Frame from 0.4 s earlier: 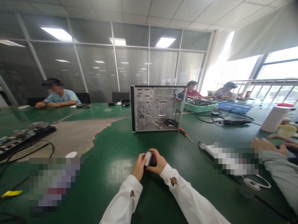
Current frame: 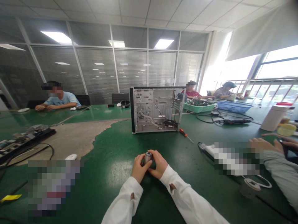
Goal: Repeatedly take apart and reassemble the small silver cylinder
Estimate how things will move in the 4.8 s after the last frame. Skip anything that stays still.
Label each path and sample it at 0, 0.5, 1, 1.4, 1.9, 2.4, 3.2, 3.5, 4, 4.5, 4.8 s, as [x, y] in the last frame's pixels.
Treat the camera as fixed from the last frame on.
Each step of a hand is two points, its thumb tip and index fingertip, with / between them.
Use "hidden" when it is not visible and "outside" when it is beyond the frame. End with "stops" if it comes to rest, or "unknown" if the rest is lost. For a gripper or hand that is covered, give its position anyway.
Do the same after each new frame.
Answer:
left hand: [150, 162]/[148, 156] [148, 159]/[146, 157] [144, 157]/[148, 154] [148, 160]/[148, 154] [150, 164]/[148, 157] [149, 162]/[149, 157] [145, 157]/[145, 156] [145, 157]/[146, 156] [148, 160]/[148, 155] [146, 158]/[147, 155] [151, 164]/[148, 157]
right hand: [151, 170]/[148, 153] [149, 174]/[148, 152] [148, 172]/[148, 151] [150, 171]/[147, 153] [152, 170]/[147, 153] [150, 172]/[148, 152] [149, 166]/[149, 155] [151, 159]/[150, 156] [153, 155]/[151, 158] [149, 167]/[151, 153] [151, 172]/[146, 156]

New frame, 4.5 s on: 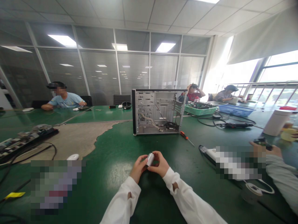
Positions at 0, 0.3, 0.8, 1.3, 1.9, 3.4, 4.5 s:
small silver cylinder: [150, 159] [147, 161] [146, 162] [146, 162] [148, 162] [143, 160] [144, 161]
left hand: [147, 159]/[148, 156] [152, 166]/[149, 159] [150, 167]/[147, 159] [147, 166]/[147, 157] [152, 169]/[150, 159] [139, 167]/[142, 154] [138, 164]/[141, 155]
right hand: [150, 168]/[152, 155] [152, 174]/[147, 158] [154, 165]/[149, 156] [156, 159]/[152, 156] [153, 163]/[150, 160] [162, 165]/[153, 160] [161, 166]/[152, 160]

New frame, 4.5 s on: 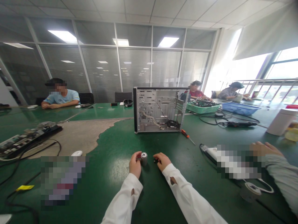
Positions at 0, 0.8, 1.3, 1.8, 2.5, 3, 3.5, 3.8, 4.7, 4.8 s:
small silver cylinder: [144, 158] [144, 158] [149, 165] [184, 174] [210, 179] [237, 183] stops
right hand: [161, 163]/[153, 157] [158, 160]/[152, 154] [149, 169]/[145, 157] [181, 174]/[180, 168] [221, 173]/[217, 162] [155, 166]/[151, 165] [233, 171]/[229, 166] [242, 172]/[240, 169] [245, 184]/[245, 173] [244, 186]/[245, 175]

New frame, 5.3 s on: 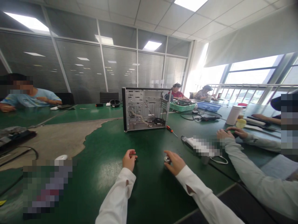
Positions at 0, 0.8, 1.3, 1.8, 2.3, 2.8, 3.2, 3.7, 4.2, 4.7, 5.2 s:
small silver cylinder: [167, 160] [141, 154] [140, 153] [134, 153] [134, 151] [137, 150] [137, 150] [137, 151] [137, 152] [139, 154] [142, 149]
left hand: [134, 156]/[135, 151] [137, 160]/[140, 151] [140, 159]/[140, 152] [136, 155]/[136, 149] [136, 154]/[135, 147] [139, 153]/[132, 144] [138, 151]/[133, 146] [135, 149]/[134, 147] [134, 149]/[137, 152] [137, 150]/[140, 153] [136, 150]/[144, 157]
right hand: [167, 163]/[164, 152] [144, 161]/[141, 144] [144, 158]/[140, 144] [141, 152]/[141, 147] [140, 154]/[140, 149] [141, 153]/[141, 148] [143, 150]/[142, 148] [141, 154]/[141, 148] [140, 156]/[140, 147] [141, 160]/[137, 151] [142, 153]/[142, 148]

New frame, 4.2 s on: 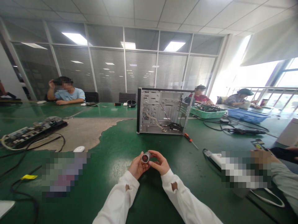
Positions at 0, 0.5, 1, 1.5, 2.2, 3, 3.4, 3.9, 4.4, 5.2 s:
small silver cylinder: [146, 157] [147, 161] [152, 156] [155, 154] [154, 154] [150, 161] [149, 159] [148, 161] [146, 158] [145, 158]
left hand: [143, 153]/[147, 158] [146, 155]/[150, 160] [145, 155]/[154, 165] [145, 156]/[150, 158] [145, 156]/[147, 151] [152, 166]/[151, 150] [151, 166]/[151, 158] [150, 164]/[151, 158] [148, 164]/[147, 156] [141, 165]/[144, 155]
right hand: [149, 163]/[150, 152] [149, 167]/[147, 156] [151, 160]/[152, 153] [157, 154]/[158, 152] [154, 157]/[156, 152] [151, 168]/[149, 159] [156, 162]/[152, 153] [153, 160]/[151, 158] [158, 156]/[156, 155] [167, 165]/[164, 158]

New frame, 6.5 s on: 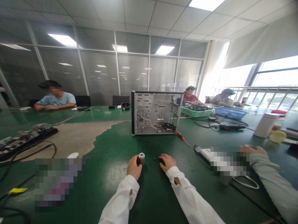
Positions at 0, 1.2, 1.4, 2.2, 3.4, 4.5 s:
small silver cylinder: [225, 178] [225, 178] [225, 178] [225, 178] [230, 177] [143, 158]
small silver cylinder: [141, 159] [239, 188] stops
left hand: [139, 165]/[140, 157] [149, 167]/[151, 162] [149, 167]/[151, 162] [149, 166]/[151, 162] [149, 167]/[151, 162] [142, 165]/[143, 154]
right hand: [162, 164]/[159, 158] [242, 196]/[256, 187] [203, 192]/[201, 179] [197, 176]/[191, 171] [229, 177]/[226, 164] [147, 166]/[144, 150]

